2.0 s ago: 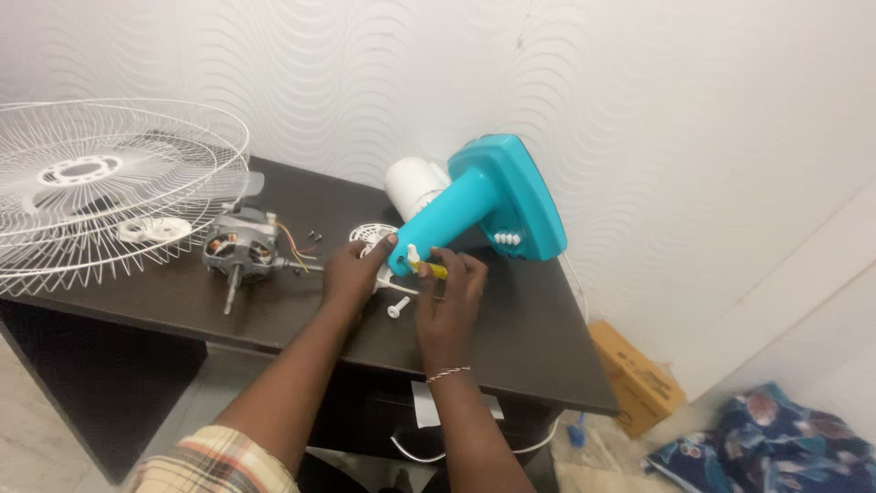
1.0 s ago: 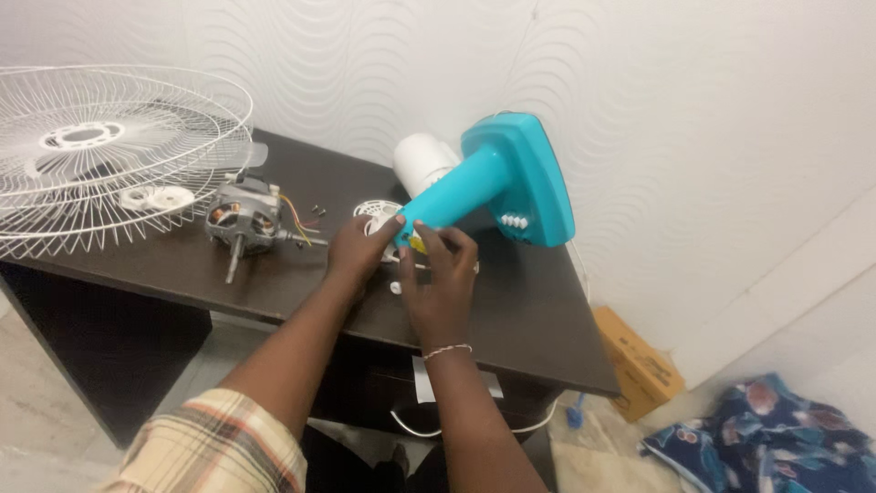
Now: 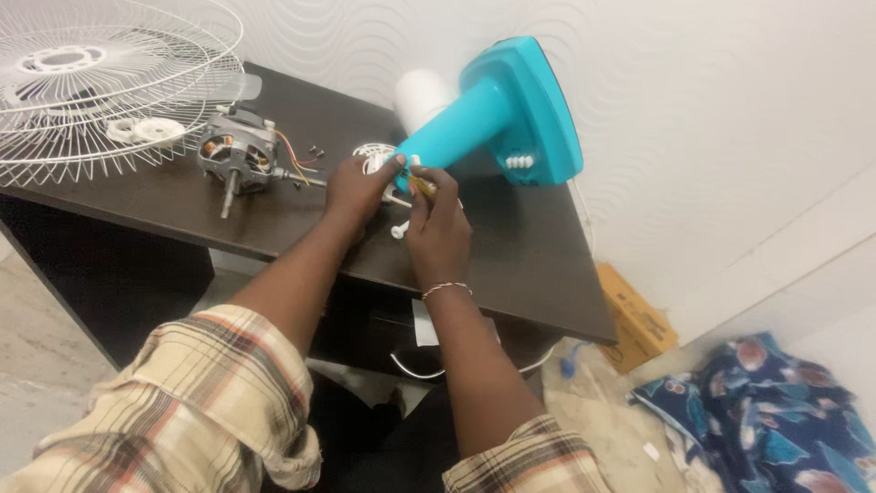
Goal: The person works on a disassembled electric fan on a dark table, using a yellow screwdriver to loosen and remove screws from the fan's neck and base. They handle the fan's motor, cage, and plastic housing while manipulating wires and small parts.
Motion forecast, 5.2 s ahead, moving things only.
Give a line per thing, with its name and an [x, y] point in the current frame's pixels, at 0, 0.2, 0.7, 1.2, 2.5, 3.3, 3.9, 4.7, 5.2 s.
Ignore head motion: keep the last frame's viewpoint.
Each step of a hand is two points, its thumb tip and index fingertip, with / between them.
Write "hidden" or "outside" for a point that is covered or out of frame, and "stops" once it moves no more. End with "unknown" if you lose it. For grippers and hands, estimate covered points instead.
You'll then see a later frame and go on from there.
teal fan base with neck: [494, 114] [494, 115] [494, 114] [497, 119] [544, 153] [507, 133] [483, 119] [483, 117] [524, 125]
yellow screwdriver: [423, 185] [416, 194] [424, 180] [441, 181] [463, 247] [451, 281] hidden hidden hidden
left hand: [400, 159]/[385, 172] [404, 161]/[388, 174] [403, 164]/[392, 182] [403, 166]/[391, 186] [444, 214]/[434, 182] [432, 196]/[401, 173] [414, 182]/[396, 178] [414, 180]/[394, 177] [452, 183]/[444, 169]
right hand: [415, 190]/[427, 171] [408, 190]/[415, 176] [412, 186]/[427, 164] [433, 180]/[448, 168] [465, 194]/[455, 206] [441, 208]/[448, 210] [441, 206]/[447, 198] [420, 208]/[426, 195] [445, 221]/[473, 190]

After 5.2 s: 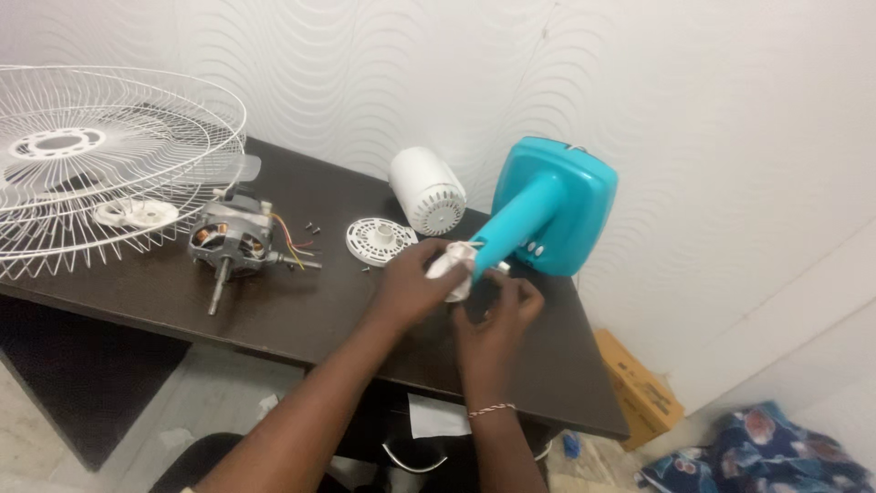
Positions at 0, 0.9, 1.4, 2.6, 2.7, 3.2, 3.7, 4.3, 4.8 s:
teal fan base with neck: [538, 211] [572, 216] [571, 222] [583, 227] [585, 222] [576, 223] [580, 221] [574, 218] [584, 216]
yellow screwdriver: hidden [529, 372] [534, 375] [548, 378] [548, 376] [541, 384] [543, 388] [538, 386] [545, 388]
left hand: [468, 268]/[457, 249] [421, 273]/[425, 264] [452, 280]/[449, 275] [510, 325]/[510, 318] [439, 305]/[450, 295] [355, 326]/[364, 310] [276, 282]/[299, 261] [389, 264]/[394, 234] [400, 246]/[400, 246]
right hand: [457, 303]/[487, 271] [564, 300]/[593, 292] [570, 314]/[594, 301] [601, 320]/[594, 318] [600, 324]/[596, 326] [574, 356]/[586, 327] [599, 335]/[601, 329] [584, 331]/[589, 329] [581, 343]/[587, 339]

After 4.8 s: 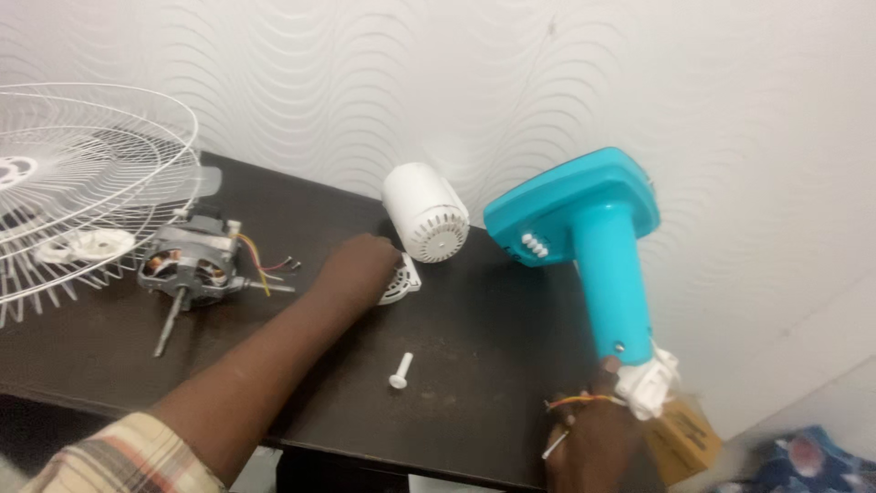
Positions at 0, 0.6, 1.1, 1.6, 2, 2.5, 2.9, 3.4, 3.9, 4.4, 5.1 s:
teal fan base with neck: [597, 233] [570, 234] [557, 226] [562, 227] [560, 225] [560, 224] [554, 222] [554, 225] [560, 230] [549, 231] [543, 237]
yellow screwdriver: [558, 441] [543, 435] [534, 429] [534, 427] [532, 426] [533, 424] [533, 422] [532, 427] [533, 430] [535, 429] [551, 443]
left hand: [384, 275]/[384, 274] [518, 302]/[514, 297] [564, 324]/[563, 320] [565, 322]/[563, 320] [563, 320]/[560, 319] [566, 325]/[560, 307] [566, 319]/[549, 310] [563, 319]/[553, 315] [546, 319]/[544, 311] [548, 323]/[534, 311] [546, 344]/[536, 321]
right hand: [600, 386]/[607, 378] [585, 352]/[602, 346] [570, 341]/[586, 329] [570, 339]/[592, 327] [566, 337]/[583, 326] [565, 336]/[579, 324] [562, 336]/[581, 326] [559, 339]/[589, 325] [546, 338]/[581, 327] [544, 342]/[574, 326] [563, 354]/[563, 336]

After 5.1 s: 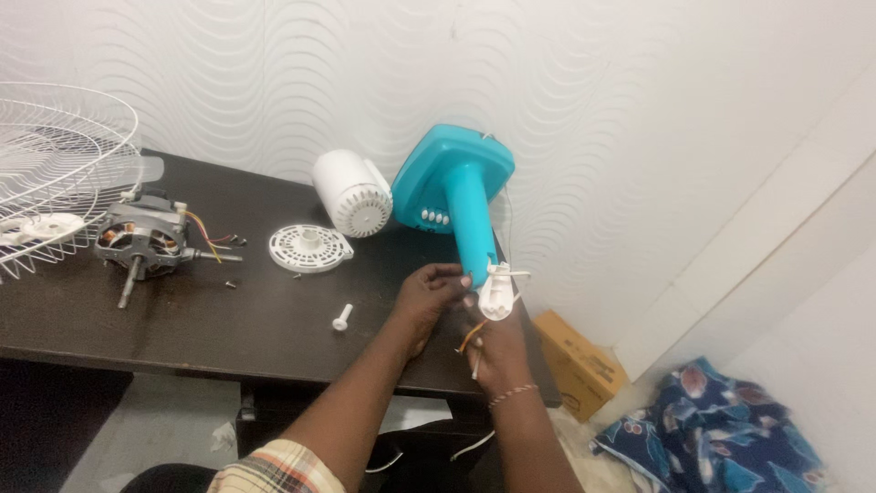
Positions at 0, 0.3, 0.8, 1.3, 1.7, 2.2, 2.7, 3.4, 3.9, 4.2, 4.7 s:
teal fan base with neck: [461, 196] [460, 197] [464, 194] [479, 197] [474, 195] [471, 196] [453, 190] [440, 190] [440, 185] [447, 189] [447, 190]
yellow screwdriver: [476, 359] [488, 349] [479, 353] [484, 349] [481, 355] [478, 359] [474, 361] [473, 294] [480, 314] [471, 294] [462, 269]
left hand: [468, 280]/[463, 269] [465, 279]/[460, 268] [462, 277]/[456, 274] [463, 280]/[447, 269] [454, 277]/[450, 271] [454, 273]/[452, 269] [470, 275]/[447, 266] [457, 280]/[414, 264] [426, 266]/[400, 262] [418, 264]/[406, 267] [411, 265]/[394, 266]
right hand: [482, 286]/[483, 275] [522, 294]/[492, 283] [486, 278]/[483, 277] [494, 281]/[483, 283] [488, 283]/[479, 286] [486, 282]/[476, 285] [483, 279]/[474, 282] [437, 315]/[447, 276] [489, 310]/[512, 287] [473, 301]/[507, 288] [468, 272]/[478, 261]

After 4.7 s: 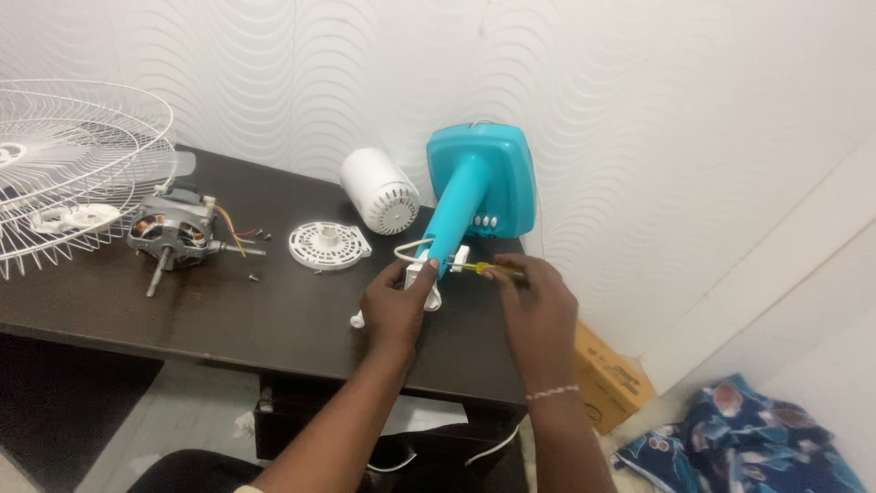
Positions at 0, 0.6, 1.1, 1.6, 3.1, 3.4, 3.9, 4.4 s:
yellow screwdriver: [486, 268] [479, 265] [476, 266] [473, 264] [467, 259] stops
left hand: [434, 264]/[417, 265] [426, 260]/[418, 262] [426, 260]/[411, 261] [422, 257]/[414, 259] stops
right hand: [492, 272]/[501, 261] [483, 266]/[494, 258] [474, 262]/[488, 256] [475, 268]/[481, 259] [471, 259]/[484, 262] [475, 252]/[487, 259] [472, 260]/[484, 263] [481, 248]/[502, 256]

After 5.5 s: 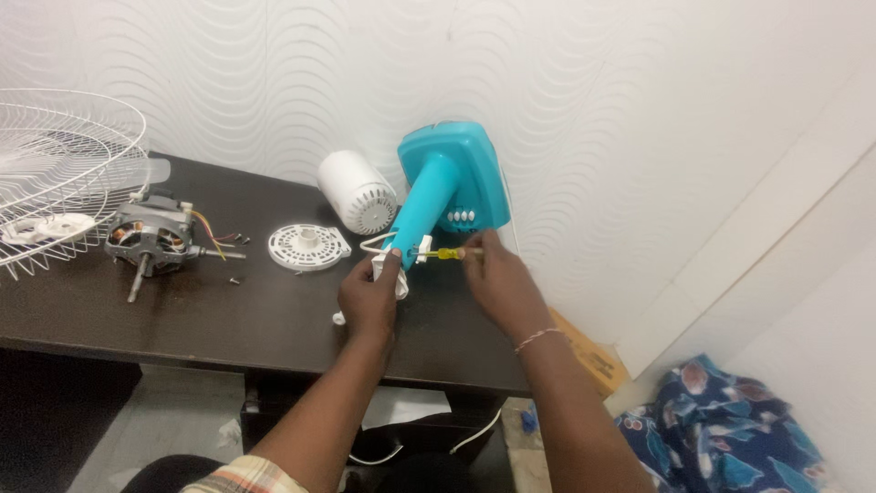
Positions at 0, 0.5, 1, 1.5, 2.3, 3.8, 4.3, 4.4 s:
yellow screwdriver: [449, 253] [448, 261] [449, 258] [448, 264] [445, 261] [438, 267] [433, 267] [430, 266]
right hand: [462, 250]/[471, 256] [458, 256]/[474, 265] [458, 249]/[471, 256] [460, 258]/[476, 255] [455, 256]/[470, 263] [446, 280]/[452, 267] [437, 272]/[439, 267] [435, 268]/[437, 264]

